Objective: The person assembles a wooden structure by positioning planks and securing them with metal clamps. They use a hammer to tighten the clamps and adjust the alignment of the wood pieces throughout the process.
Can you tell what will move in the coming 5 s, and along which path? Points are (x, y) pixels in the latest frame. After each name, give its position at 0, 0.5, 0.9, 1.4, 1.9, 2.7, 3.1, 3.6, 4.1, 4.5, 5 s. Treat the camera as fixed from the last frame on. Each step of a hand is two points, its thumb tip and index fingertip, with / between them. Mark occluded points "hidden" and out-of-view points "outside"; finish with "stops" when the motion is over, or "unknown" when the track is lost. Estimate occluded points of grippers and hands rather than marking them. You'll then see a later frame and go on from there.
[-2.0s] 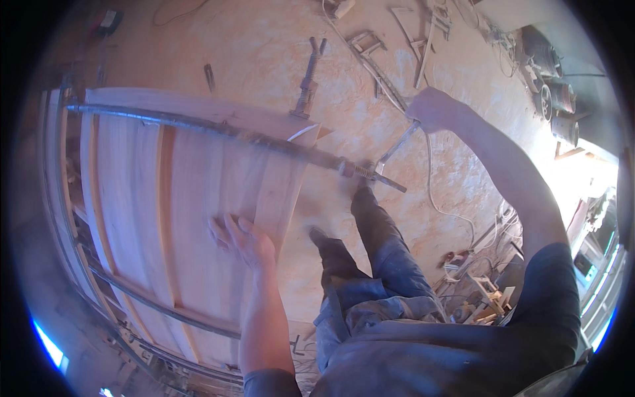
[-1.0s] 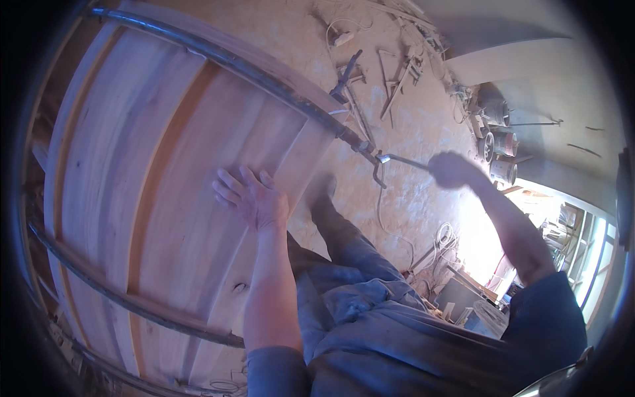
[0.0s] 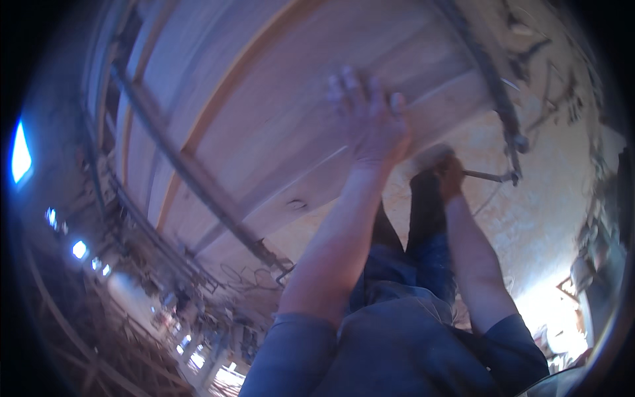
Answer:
metal ring wrench: (480, 176) (490, 187) (325, 91) (330, 167) (267, 137) stops
wooden-handled sledge hammer: hidden (198, 278) (198, 278) (211, 267) (197, 270) hidden hidden hidden hidden hidden hidden
left hand: (400, 97)/(378, 80) (369, 147)/(355, 125) (229, 225)/(209, 233) (226, 261)/(222, 266) (238, 274)/(240, 279) (608, 224)/(605, 225) (535, 137)/(518, 129) (449, 31)/(430, 43) outside outside outside
right hand: (454, 155)/(448, 160) (454, 163)/(451, 159) (368, 138)/(370, 125) (392, 186)/(387, 159) (341, 258)/(335, 242) (602, 118)/(605, 127) unknown

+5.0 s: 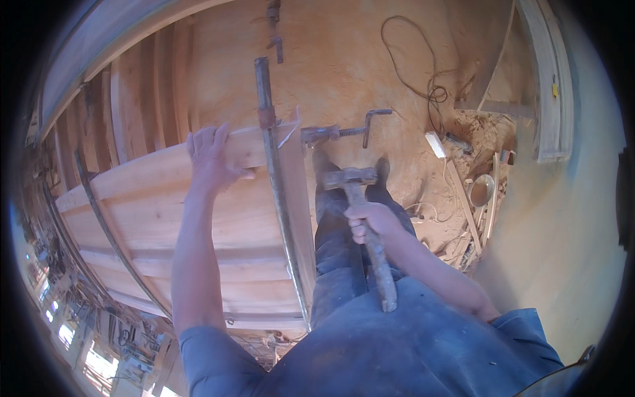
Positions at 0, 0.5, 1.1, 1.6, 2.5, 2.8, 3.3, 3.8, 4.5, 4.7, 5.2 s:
wooden-handled sledge hammer: (367, 228) (361, 223) (434, 220) (343, 231) (384, 199) (378, 152) (358, 142) (327, 121) (356, 147) (366, 170) (362, 227)
left hand: (247, 176)/(228, 126) (247, 174)/(229, 129) (239, 140)/(228, 137) (229, 126)/(226, 138) (221, 127)/(222, 137) (219, 129)/(222, 134) (218, 134)/(221, 134) (218, 132)/(220, 132) (220, 131)/(222, 134) (220, 130)/(221, 136) (224, 119)/(225, 128)
right hand: (352, 211)/(364, 214) (355, 215)/(362, 215) (424, 200)/(428, 202) (331, 224)/(337, 222) (365, 197)/(375, 196) (361, 150)/(369, 147) (340, 136)/(340, 133) (311, 128)/(313, 113) (338, 145)/(343, 141) (345, 163)/(356, 162) (348, 215)/(356, 216)

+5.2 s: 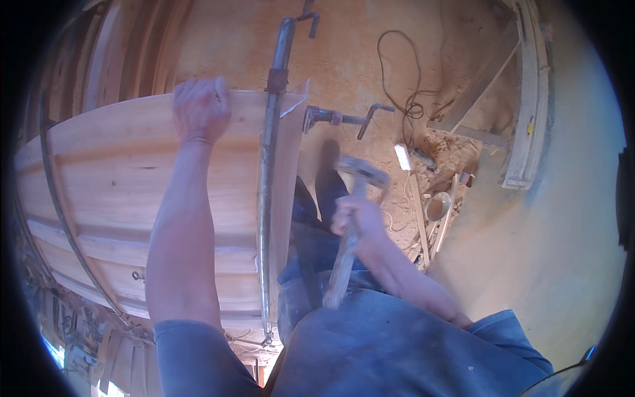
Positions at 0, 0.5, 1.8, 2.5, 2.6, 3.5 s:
wooden-handled sledge hammer: (352, 223) (361, 228) (419, 123) (274, 301) (275, 302) (310, 325)
left hand: (224, 79)/(220, 90) (215, 86)/(215, 83) (317, 297)/(316, 293) (310, 273)/(316, 265) (310, 275)/(316, 266) (303, 293)/(307, 280)
right hand: (338, 209)/(347, 212) (342, 212)/(348, 211) (404, 129)/(402, 119) (264, 302)/(265, 301) (264, 302)/(266, 302) (322, 324)/(308, 324)

